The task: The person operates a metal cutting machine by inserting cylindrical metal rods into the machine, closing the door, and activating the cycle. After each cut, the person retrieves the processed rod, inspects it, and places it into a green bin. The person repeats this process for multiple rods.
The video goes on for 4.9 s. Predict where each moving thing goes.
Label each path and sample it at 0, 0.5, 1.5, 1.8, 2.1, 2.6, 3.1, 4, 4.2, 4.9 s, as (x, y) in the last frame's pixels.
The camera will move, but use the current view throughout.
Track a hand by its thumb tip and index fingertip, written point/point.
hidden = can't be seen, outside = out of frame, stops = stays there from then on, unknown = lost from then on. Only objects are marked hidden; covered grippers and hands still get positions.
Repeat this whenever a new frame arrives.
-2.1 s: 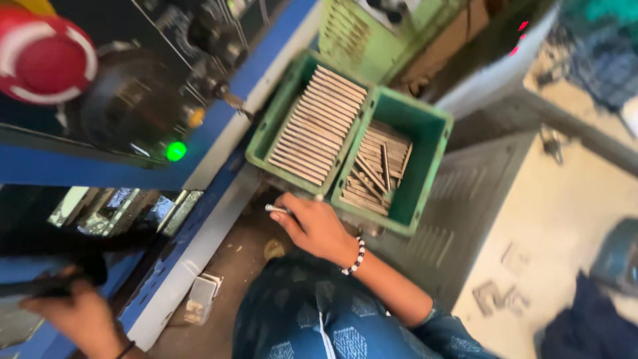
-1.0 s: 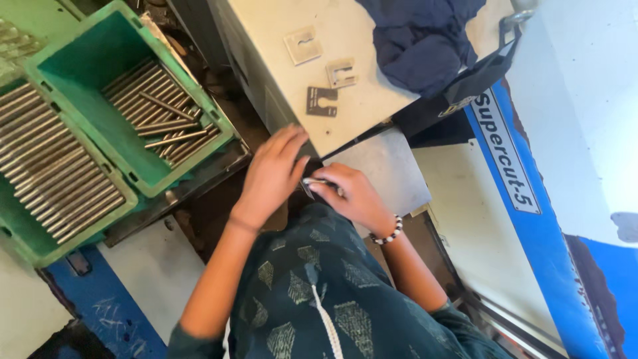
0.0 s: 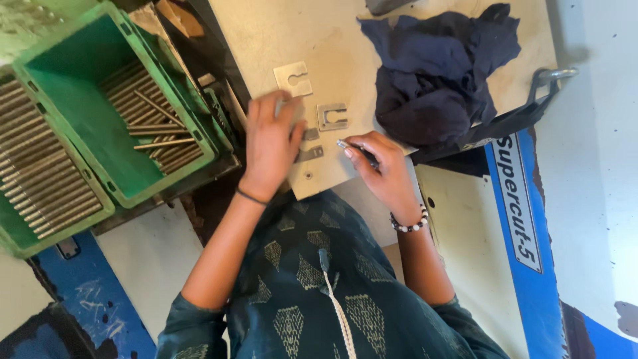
steel rod: (355, 151) (347, 134) (308, 154) (304, 154) (299, 158) (327, 158) (282, 161) (328, 117) (205, 127) outside
light silver slotted gauge plate: (293, 80) (286, 106) (304, 153) (305, 157) (300, 160) (299, 149) (297, 154) (315, 115) (295, 118) (295, 118)
left hand: (302, 128)/(299, 102) (296, 108)/(287, 90) (299, 124)/(320, 127) (304, 129)/(320, 129) (302, 130)/(319, 132) (292, 112)/(297, 132) (285, 114)/(297, 135) (308, 98)/(302, 90) (272, 119)/(248, 97) (157, 221)/(150, 213)
right hand: (347, 151)/(347, 143) (342, 135)/(343, 126) (330, 155)/(323, 157) (325, 156)/(315, 152) (319, 160)/(310, 155) (313, 160)/(327, 163) (310, 157)/(309, 156) (370, 97)/(350, 77) (258, 115)/(241, 79) (50, 162)/(23, 161)

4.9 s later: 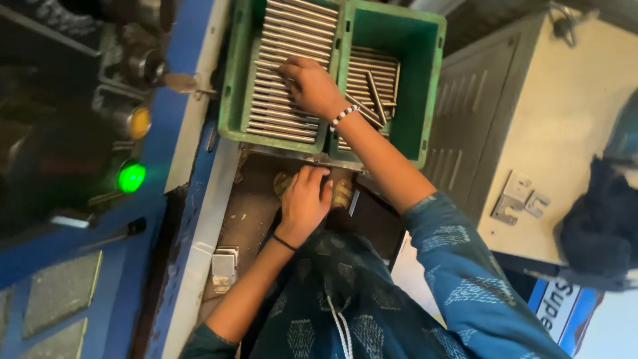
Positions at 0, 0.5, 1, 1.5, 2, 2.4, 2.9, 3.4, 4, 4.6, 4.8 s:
steel rod: (289, 76) (309, 87) hidden hidden hidden hidden hidden hidden hidden hidden hidden
steel rod: hidden hidden hidden hidden outside outside (612, 107) (600, 199) (526, 221) (519, 229) (519, 229)
dark slotted gauge plate: (506, 209) (506, 209) (506, 209) (506, 209) (506, 209) (506, 209) (506, 209) (506, 209) (506, 209) (494, 222) (495, 224)
dark navy cloth: (601, 224) (601, 224) (601, 224) (581, 223) outside (627, 188) outside outside stops
left hand: (329, 182)/(326, 172) (477, 238)/(488, 219) (607, 282)/(597, 270) (596, 196)/(597, 188) outside outside (612, 119)/(620, 110) (581, 215)/(599, 197) (474, 209)/(499, 176) (466, 232)/(486, 207) (464, 233)/(486, 211)
right hand: (287, 80)/(273, 65) (392, 168)/(388, 142) (543, 238)/(571, 217) (560, 205)/(568, 215) outside (598, 179)/(622, 162) (594, 165)/(626, 141) (586, 223)/(607, 204) (534, 220)/(517, 208) (532, 228)/(506, 234) (531, 230)/(506, 225)

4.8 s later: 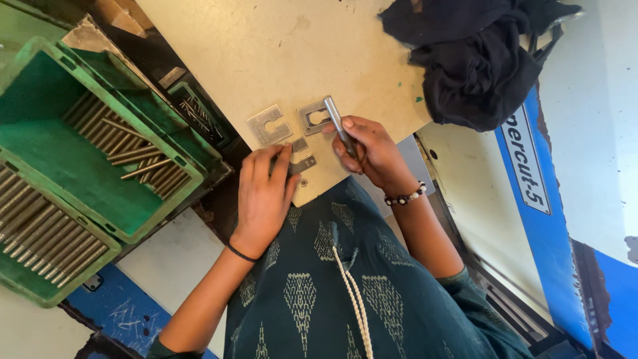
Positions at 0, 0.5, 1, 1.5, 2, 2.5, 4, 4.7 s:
steel rod: (340, 127) (345, 140) (328, 154) (327, 163) (326, 166) (342, 196) (392, 142) (379, 135)
dark slotted gauge plate: (300, 157) (300, 160) (312, 149) (320, 160) (328, 163) (315, 149) (291, 165) (299, 165)
left hand: (294, 180)/(287, 147) (300, 175)/(296, 145) (299, 129)/(313, 130) (310, 129)/(323, 136) (320, 131)/(328, 140) (317, 119)/(323, 126) (290, 132)/(287, 138) (303, 135)/(300, 100)
right hand: (348, 119)/(328, 132) (348, 130)/(335, 146) (340, 163)/(332, 155) (340, 172)/(337, 167) (337, 175)/(334, 167) (323, 184)/(339, 187) (383, 147)/(373, 160) (395, 130)/(357, 147)

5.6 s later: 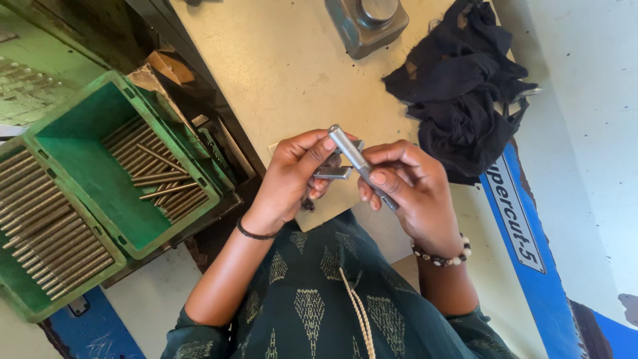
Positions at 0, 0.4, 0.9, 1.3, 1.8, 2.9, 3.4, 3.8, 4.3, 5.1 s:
steel rod: (359, 164) (349, 159) (342, 175) (420, 110) (395, 26) (392, 175) (361, 319) outside outside outside
small steel U-shaped gauge: (338, 163) (341, 166) (336, 179) (322, 161) (314, 163) (314, 163) (314, 163) (314, 163) hidden hidden
left hand: (331, 140)/(353, 141) (331, 143)/(353, 142) (335, 155)/(348, 160) (317, 154)/(319, 153) outside (325, 169)/(328, 149) (348, 322)/(357, 303) outside outside outside
right hand: (375, 174)/(371, 162) (365, 185)/(375, 169) (350, 193)/(346, 179) (396, 111)/(392, 129) (382, 28)/(389, 17) (383, 177)/(386, 174) (355, 324)/(356, 314) outside outside outside

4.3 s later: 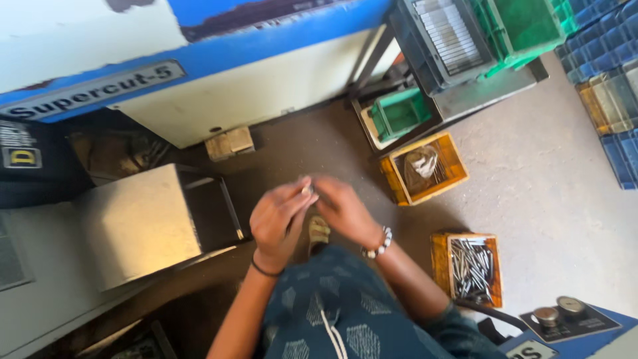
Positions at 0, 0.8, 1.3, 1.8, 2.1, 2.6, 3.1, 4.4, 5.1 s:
steel rod: (309, 189) (431, 41) (462, 6) (458, 5) (427, 34) (419, 16) (432, 1) hidden hidden
steel rod: hidden hidden hidden hidden hidden hidden hidden (481, 22) (503, 33)
left hand: (313, 197)/(306, 193) (430, 41)/(439, 26) outside outside outside (429, 23)/(431, 15) (429, 35)/(429, 29) (375, 73)/(373, 66) (377, 77)/(376, 70)
right hand: (316, 202)/(305, 181) (408, 60)/(408, 36) outside (447, 12)/outside (436, 25)/(432, 27) (426, 14)/(422, 17) outside (475, 9)/(476, 25) (517, 22)/(503, 25)

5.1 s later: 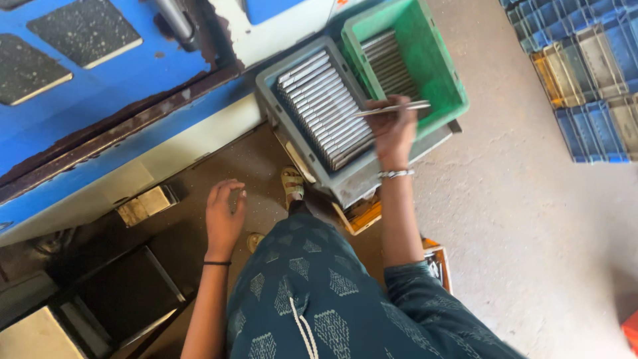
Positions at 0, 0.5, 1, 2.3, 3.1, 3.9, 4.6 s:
steel rod: (393, 109) (260, 234) (158, 220) (94, 114) (108, 54) outside outside
left hand: (242, 195)/(240, 187) (214, 269)/(213, 260) (204, 208)/(200, 198) (199, 29)/(175, 15) (126, 134)/(143, 117) (167, 82)/(176, 80) (159, 79)/(169, 75)
right hand: (406, 96)/(393, 97) (259, 228)/(256, 221) (155, 229)/(148, 219) (78, 127)/(71, 116) (126, 47)/(122, 30) outside outside

